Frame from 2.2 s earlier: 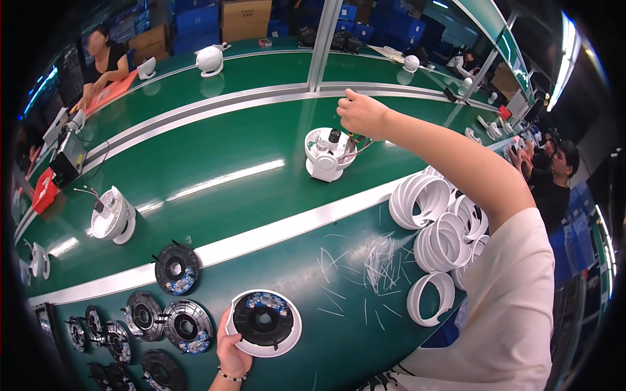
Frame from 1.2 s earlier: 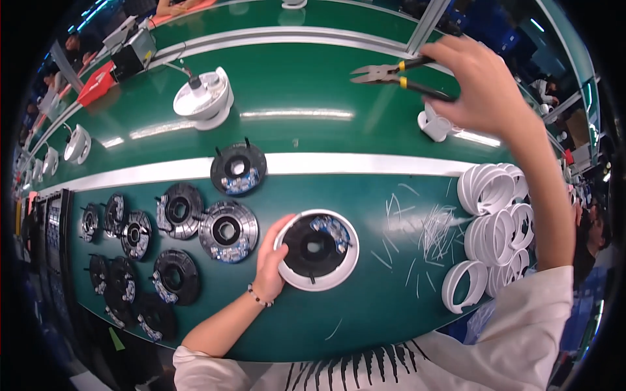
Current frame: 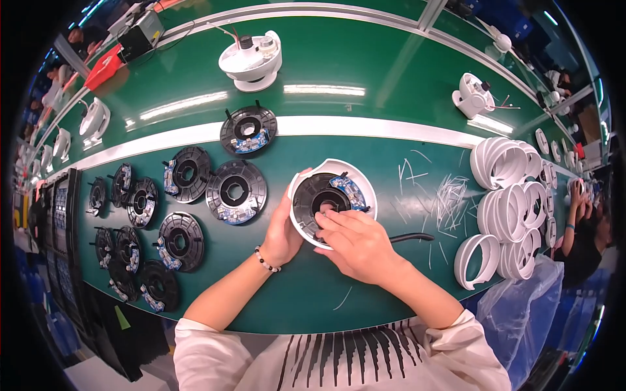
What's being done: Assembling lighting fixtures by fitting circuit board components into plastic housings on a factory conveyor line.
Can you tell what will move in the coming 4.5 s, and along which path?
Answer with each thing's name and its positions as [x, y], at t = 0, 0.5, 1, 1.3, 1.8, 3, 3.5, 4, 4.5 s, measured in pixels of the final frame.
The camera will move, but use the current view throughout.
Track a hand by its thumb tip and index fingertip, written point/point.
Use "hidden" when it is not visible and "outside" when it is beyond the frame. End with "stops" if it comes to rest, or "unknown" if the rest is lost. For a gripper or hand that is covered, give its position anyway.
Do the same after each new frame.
yellow and black cutting pliers: [403, 239] [403, 239] [403, 239] [403, 239] [403, 239] [403, 239] [403, 239] [432, 236] [522, 237]
black disc with circuit board: [328, 203] [315, 202] [309, 205] [304, 203] [300, 204] [398, 179] [322, 68] [392, 61] [392, 61]
white plastic ring: [333, 203] [317, 204] [310, 205] [313, 200] [302, 207] [397, 187] [319, 71] [389, 61] [389, 61]
white dome housing with wires: [250, 61] [250, 61] [250, 61] [250, 61] [250, 61] [250, 61] [250, 61] [250, 61] [410, 73]
left hand: [283, 193]/[312, 174] [265, 179]/[318, 177] [277, 182]/[317, 180] [265, 176]/[319, 177] [269, 184]/[311, 179] [326, 151]/[365, 172] [276, 63]/[279, 65] [372, 78]/[366, 64] [404, 84]/[393, 73]
right hand: [323, 250]/[323, 233] [310, 258]/[322, 180] [306, 253]/[331, 160] [312, 252]/[345, 158] [305, 256]/[312, 175] [378, 213]/[389, 189] [395, 292]/[404, 241] [414, 255]/[424, 235] [473, 269]/[454, 238]

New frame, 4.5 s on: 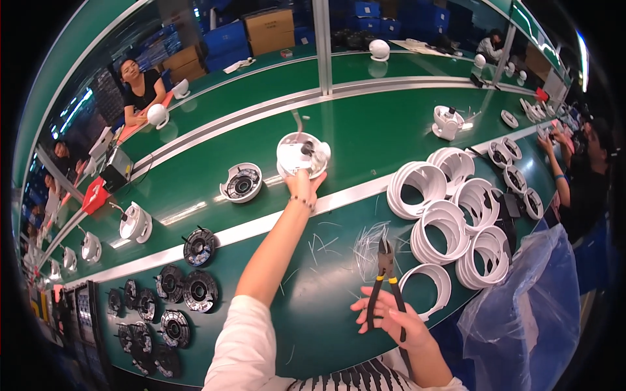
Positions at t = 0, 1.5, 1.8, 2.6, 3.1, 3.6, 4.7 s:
yellow and black cutting pliers: [386, 279] [362, 249] [360, 256] [370, 247] [367, 246] [370, 253] [347, 304]
white dome housing with wires: [302, 156] [315, 226] [317, 224] [319, 222] [324, 223] [309, 205] [282, 159]
white dome housing with wires: [135, 223] [135, 223] [135, 223] [135, 223] [135, 223] [135, 223] [214, 183]
left hand: [307, 165]/[299, 158] [300, 254]/[301, 209] [302, 253]/[304, 209] [302, 252]/[302, 207] [303, 251]/[306, 207] [294, 235]/[289, 201] [225, 200]/[224, 186]
right hand: [387, 313]/[364, 290] [364, 283]/[344, 270] [365, 290]/[348, 281] [383, 272]/[354, 267] [377, 269]/[355, 267] [374, 278]/[355, 273] [368, 335]/[338, 320]

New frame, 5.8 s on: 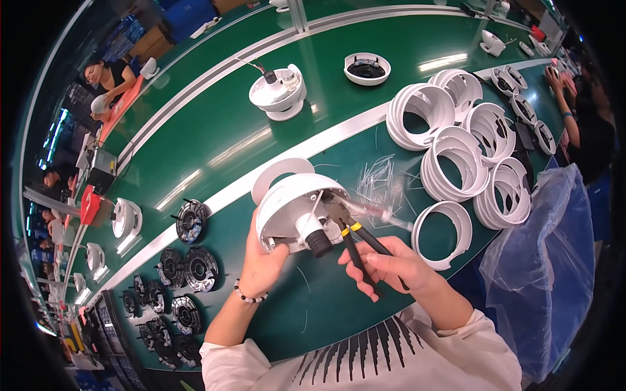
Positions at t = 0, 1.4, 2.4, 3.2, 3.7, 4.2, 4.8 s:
yellow and black cutting pliers: [350, 230] [326, 284] [319, 290] stops
white dome housing with wires: [301, 210] [255, 104] stops
black disc with circuit board: [192, 221] [205, 212] [264, 198] [266, 209] [270, 208] [290, 212] [287, 242]
white plastic ring: [441, 235] [441, 235] [431, 229] [329, 251] [323, 265] [326, 221] [285, 239]
left hand: [285, 249]/[279, 202] [202, 205]/[190, 194] [247, 195]/[245, 182] [250, 216]/[238, 199] [255, 216]/[243, 199] [271, 225]/[260, 208] [244, 220]/[275, 213]
right hand: [368, 257]/[341, 260] [353, 302]/[348, 269] [410, 254]/[415, 248] [361, 291]/[349, 286] [316, 298]/[322, 234] [305, 264]/[338, 184] [278, 286]/[284, 194]

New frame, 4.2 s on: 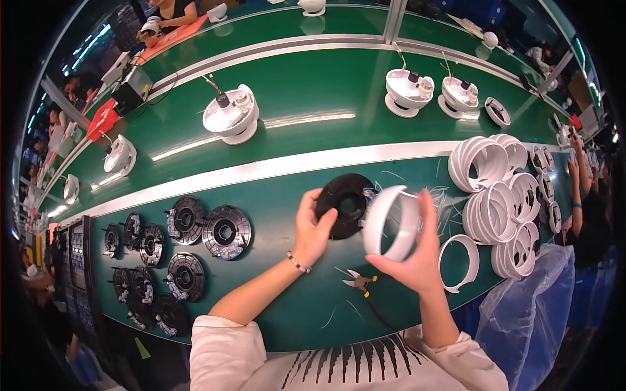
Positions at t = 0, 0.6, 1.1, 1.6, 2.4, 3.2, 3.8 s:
yellow and black cutting pliers: [370, 286] [370, 286] [370, 286] [370, 286] [370, 286] [415, 225] [433, 233]
white dome housing with wires: [231, 114] [231, 114] [231, 114] [231, 114] [296, 101] [373, 169] [411, 187]
black disc with circuit board: [347, 205] [353, 230] [353, 235] [371, 231] [440, 117] stops
white plastic ring: [392, 224] [365, 225] [350, 237] [368, 233] [440, 118] stops
left hand: [335, 210]/[328, 190] [317, 195]/[353, 200] [306, 188]/[359, 205] [332, 218]/[359, 210] [305, 106]/[307, 104] [336, 201]/[342, 168] [355, 213]/[364, 168]
right hand: [372, 258]/[427, 193] [345, 274]/[386, 183] [341, 278]/[364, 200] [334, 271]/[383, 204] [383, 320]/[386, 281] [423, 266]/[395, 251] [446, 264]/[408, 261]

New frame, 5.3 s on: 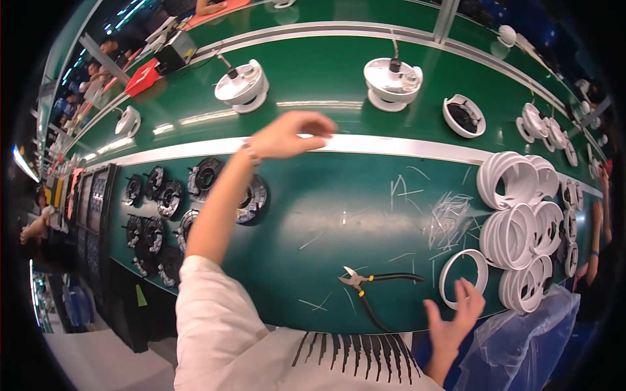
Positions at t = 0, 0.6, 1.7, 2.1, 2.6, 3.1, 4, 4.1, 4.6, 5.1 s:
yellow and black cutting pliers: [366, 285] [366, 285] [366, 285] [366, 285] [366, 285] [366, 285] [366, 285] [366, 285] [366, 285] [390, 286]
black disc with circuit board: [249, 198] [270, 176] [336, 175] [346, 168] [373, 206] [370, 225] [370, 224] [374, 221] [325, 95] [420, 95]
white plastic ring: [464, 279] [471, 273] [389, 258] [381, 255] [395, 215] [384, 224] [372, 224] [376, 223] [324, 96] [420, 95]
left hand: [326, 144]/[332, 130] [261, 170]/[260, 163] [336, 170]/[332, 159] [326, 165]/[324, 159] [351, 204]/[346, 193] [337, 191]/[372, 202] [331, 202]/[370, 203] [339, 212]/[370, 206] [293, 82]/[307, 85] [419, 101]/[404, 117]
right hand: [429, 304]/[458, 284] [456, 309]/[460, 304] [387, 292]/[389, 287] [370, 296]/[404, 232] [361, 250]/[428, 193] [343, 266]/[408, 195] [330, 268]/[382, 202] [332, 261]/[394, 202] [368, 332]/[389, 283] [400, 311]/[412, 285]

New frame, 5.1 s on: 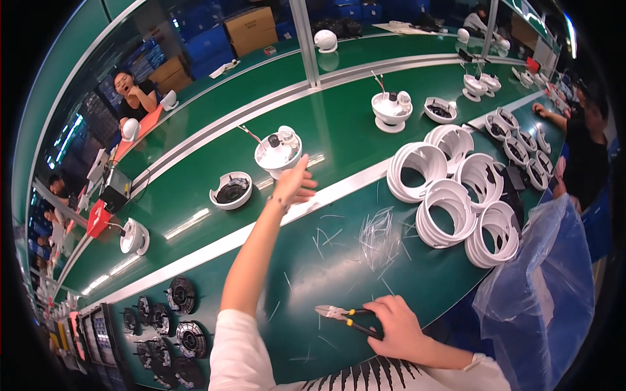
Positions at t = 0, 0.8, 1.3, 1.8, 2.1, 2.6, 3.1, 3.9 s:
yellow and black cutting pliers: [350, 317] [374, 274] [375, 252] [381, 277] [365, 339] [328, 347] [341, 337] [328, 274]
white dome housing with wires: [279, 152] [321, 211] [336, 223] [315, 197] [233, 176] [224, 185] stops
white dome housing with wires: [134, 237] [134, 237] [134, 237] [134, 237] [134, 237] [134, 237] [162, 215] [281, 253]
left hand: [306, 157]/[307, 174] [306, 240]/[309, 216] [315, 252]/[319, 222] [300, 231]/[291, 201] [242, 202]/[243, 186] [179, 199]/[194, 216] [186, 218]/[185, 209] [284, 282]/[275, 250]
right hand: [375, 332]/[369, 307] [392, 293]/[354, 289] [391, 263]/[354, 270] [392, 291]/[368, 294] [377, 355]/[369, 332] [353, 360]/[340, 330] [358, 353]/[341, 328] [346, 289]/[324, 284]

